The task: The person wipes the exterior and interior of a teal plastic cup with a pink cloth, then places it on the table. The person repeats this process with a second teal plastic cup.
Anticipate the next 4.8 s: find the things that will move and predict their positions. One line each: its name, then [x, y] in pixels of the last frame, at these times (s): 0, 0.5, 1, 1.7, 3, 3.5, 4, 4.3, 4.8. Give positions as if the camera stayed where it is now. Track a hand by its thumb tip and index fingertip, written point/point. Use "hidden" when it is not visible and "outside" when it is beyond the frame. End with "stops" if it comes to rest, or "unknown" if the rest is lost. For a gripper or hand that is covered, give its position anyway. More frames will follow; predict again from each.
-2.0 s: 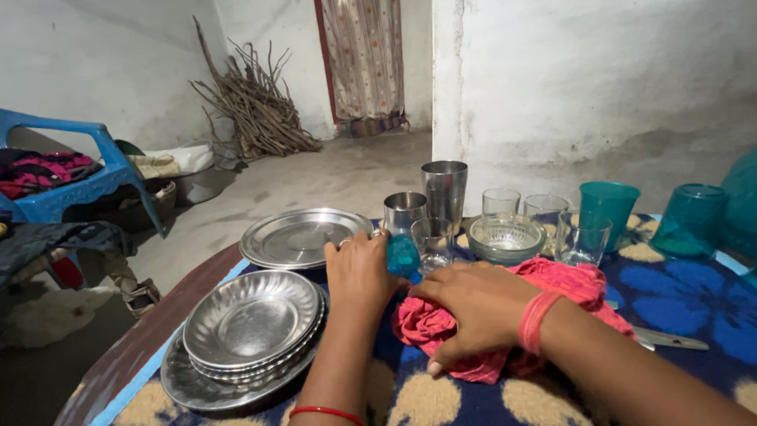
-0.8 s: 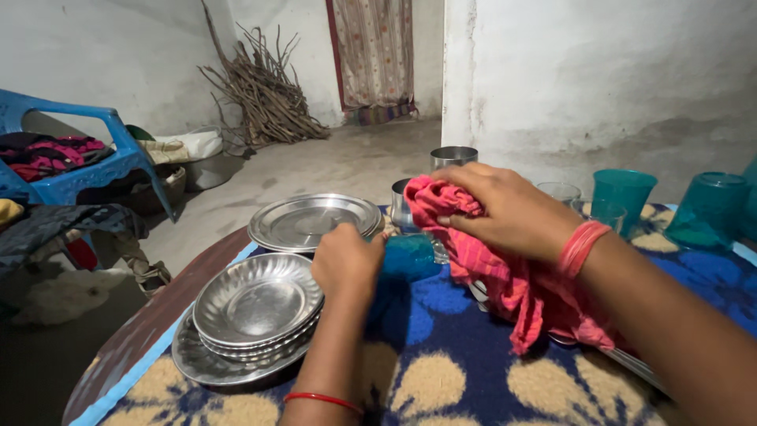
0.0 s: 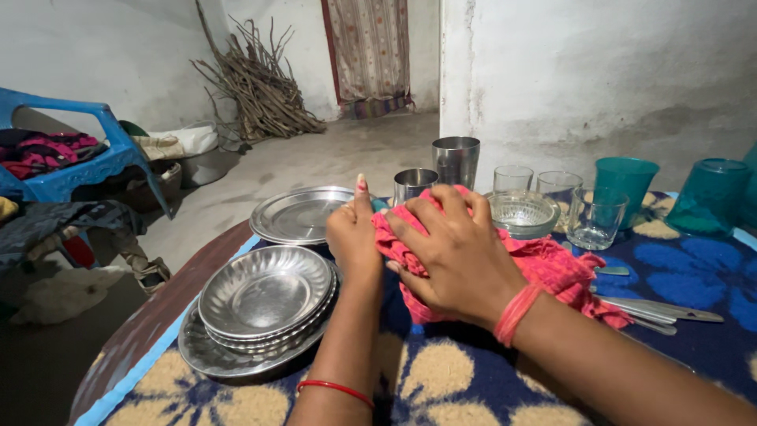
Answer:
teal plastic cup: [382, 211] [396, 219] [412, 229] [414, 243] hidden [384, 252] [398, 249] [406, 241] [424, 218]
pink cloth: [491, 266] [477, 288] [476, 291] [481, 297] [438, 300] [439, 293] [460, 302] [464, 301] [478, 286]
left hand: [362, 179]/[371, 227] [379, 172]/[378, 219] [360, 165]/[369, 203] [399, 186]/[391, 201] [372, 193]/[376, 212] [365, 210]/[374, 241] [385, 226]/[399, 225] [379, 210]/[405, 217] [453, 228]/[428, 205]
right hand: [396, 269]/[394, 215] [406, 241]/[407, 202] [432, 207]/[405, 215] [423, 208]/[414, 189] [403, 258]/[395, 203] [392, 281]/[399, 203] [420, 296]/[405, 213] [418, 276]/[413, 215] [443, 232]/[441, 205]

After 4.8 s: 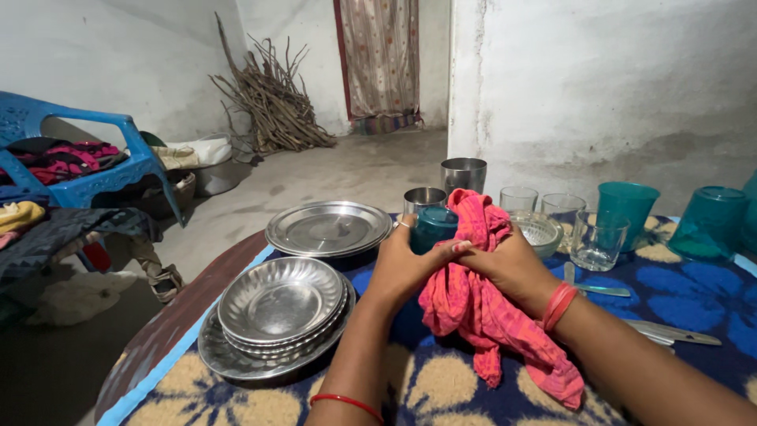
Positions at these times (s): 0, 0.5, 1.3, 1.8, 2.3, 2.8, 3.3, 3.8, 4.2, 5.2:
teal plastic cup: [433, 234] [428, 257] [432, 253] [430, 251] [434, 251] [442, 249] [458, 257] [436, 251] [440, 256] [428, 250]
pink cloth: [483, 302] [512, 280] [509, 313] [507, 312] [513, 308] [514, 312] [517, 309] [514, 311] stops
left hand: [460, 245]/[436, 222] [450, 257]/[432, 232] [458, 276]/[425, 228] [467, 272]/[416, 219] [458, 272]/[429, 236] [476, 265]/[427, 240] [485, 278]/[446, 238] [462, 276]/[433, 239] [467, 280]/[433, 234] [451, 269]/[425, 234]
right hand: [451, 249]/[449, 223] [486, 218]/[474, 204] [458, 243]/[450, 224] [451, 259]/[442, 241] [465, 254]/[455, 239] [456, 245]/[461, 232] [460, 230]/[470, 226] [465, 255]/[452, 248] [451, 245]/[445, 237] [459, 239]/[453, 237]

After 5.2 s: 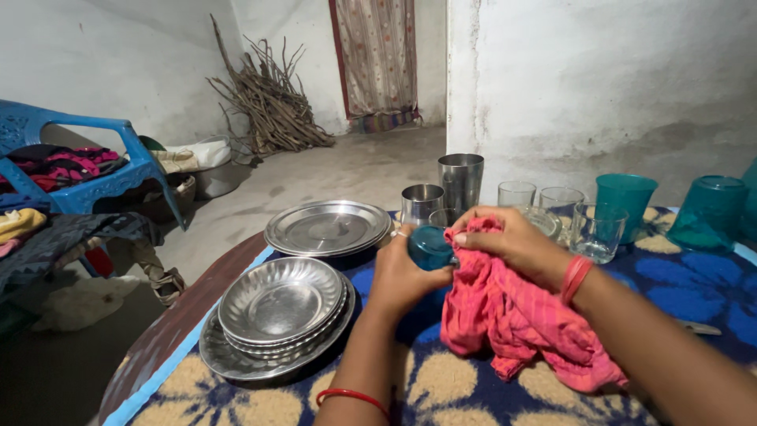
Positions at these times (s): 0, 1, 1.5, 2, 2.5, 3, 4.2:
pink cloth: [511, 308] [505, 320] [513, 320] [521, 318] [510, 312] [513, 321] [524, 323]
left hand: [453, 270]/[426, 235] [468, 276]/[432, 230] [469, 276]/[435, 241] [461, 275]/[434, 237] [458, 278]/[435, 240] [454, 273]/[430, 236] [464, 282]/[439, 239]
right hand: [461, 239]/[454, 238] [446, 250]/[446, 235] [454, 257]/[452, 243] [466, 263]/[460, 250] [466, 240]/[462, 230] [461, 256]/[463, 242] [470, 266]/[470, 251]

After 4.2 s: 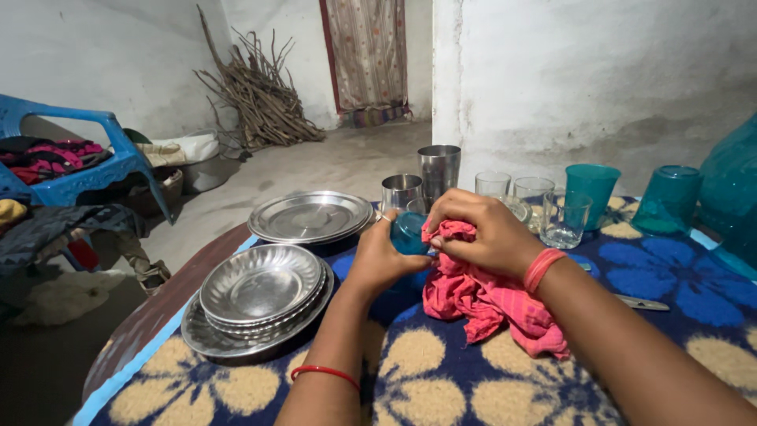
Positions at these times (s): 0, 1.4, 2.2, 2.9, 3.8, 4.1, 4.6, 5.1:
right hand: [435, 245]/[435, 231] [428, 229]/[430, 216] [439, 248]/[442, 229] [452, 235]/[452, 223] [436, 249]/[429, 226] [438, 226]/[433, 207] [432, 233]/[420, 206] [435, 240]/[426, 211]

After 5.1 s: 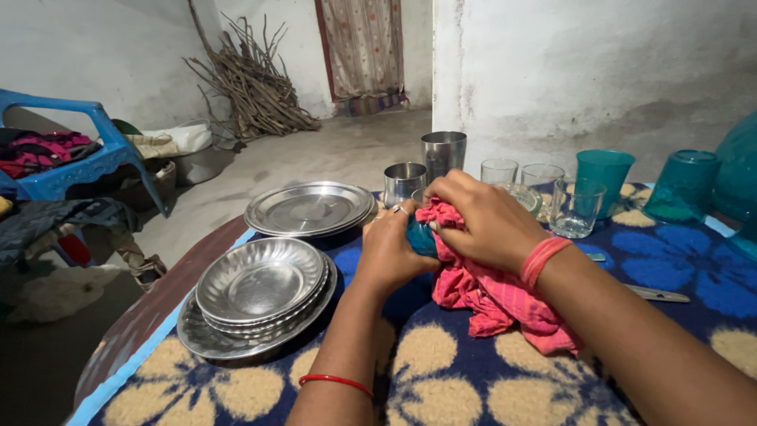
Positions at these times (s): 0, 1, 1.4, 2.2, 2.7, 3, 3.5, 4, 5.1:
teal plastic cup: [421, 238] [416, 224] [428, 231] [409, 228] [414, 228] [409, 229] [411, 231] [413, 230] [422, 232]
pink cloth: [494, 291] [494, 298] [501, 287] [490, 300] [491, 293] [486, 301] [485, 306] [491, 300] [493, 298]
left hand: [439, 264]/[421, 212] [438, 248]/[410, 208] [439, 260]/[424, 210] [440, 251]/[415, 210] [432, 255]/[410, 210] [436, 256]/[410, 213] [438, 253]/[410, 212] [437, 255]/[412, 212] [450, 261]/[420, 211]
right hand: [443, 229]/[434, 199] [438, 234]/[442, 237] [449, 199]/[457, 194] [423, 247]/[427, 231] [438, 220]/[442, 195] [428, 239]/[426, 224] [424, 238]/[429, 220] [440, 249]/[434, 226] [434, 231]/[439, 212]

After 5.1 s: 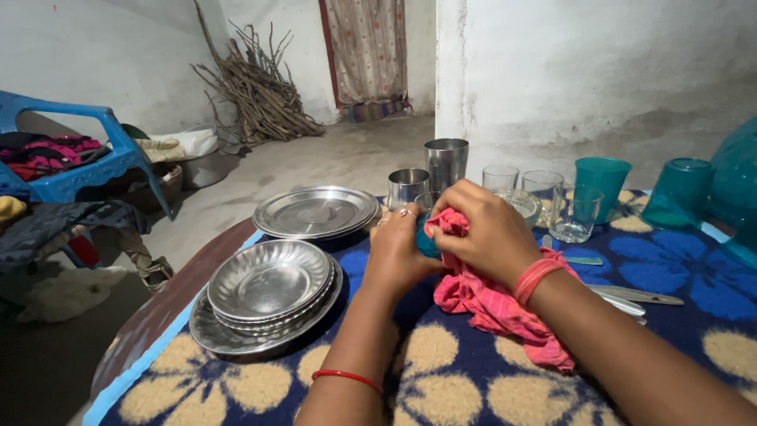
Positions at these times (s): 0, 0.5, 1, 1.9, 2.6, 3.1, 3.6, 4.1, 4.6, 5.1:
teal plastic cup: [426, 237] [425, 233] [424, 237] [411, 231] [421, 239] [422, 236] [385, 229] [399, 239] [411, 219] [419, 228]
pink cloth: [494, 301] [501, 299] [493, 300] [488, 305] [484, 299] [486, 299] [487, 283] [483, 302] [480, 295] [489, 295]
left hand: [452, 265]/[423, 217] [439, 257]/[420, 216] [448, 265]/[420, 217] [438, 254]/[411, 217] [442, 264]/[424, 216] [441, 265]/[423, 217] [347, 187]/[362, 202] [370, 203]/[392, 211] [366, 194]/[383, 190] [401, 186]/[411, 215]
right hand: [437, 235]/[442, 217] [448, 249]/[447, 225] [434, 232]/[444, 218] [437, 254]/[431, 239] [426, 230]/[430, 217] [439, 229]/[450, 216] [464, 202]/[463, 193] [421, 258]/[414, 206] [449, 223]/[452, 204] [455, 235]/[450, 205]

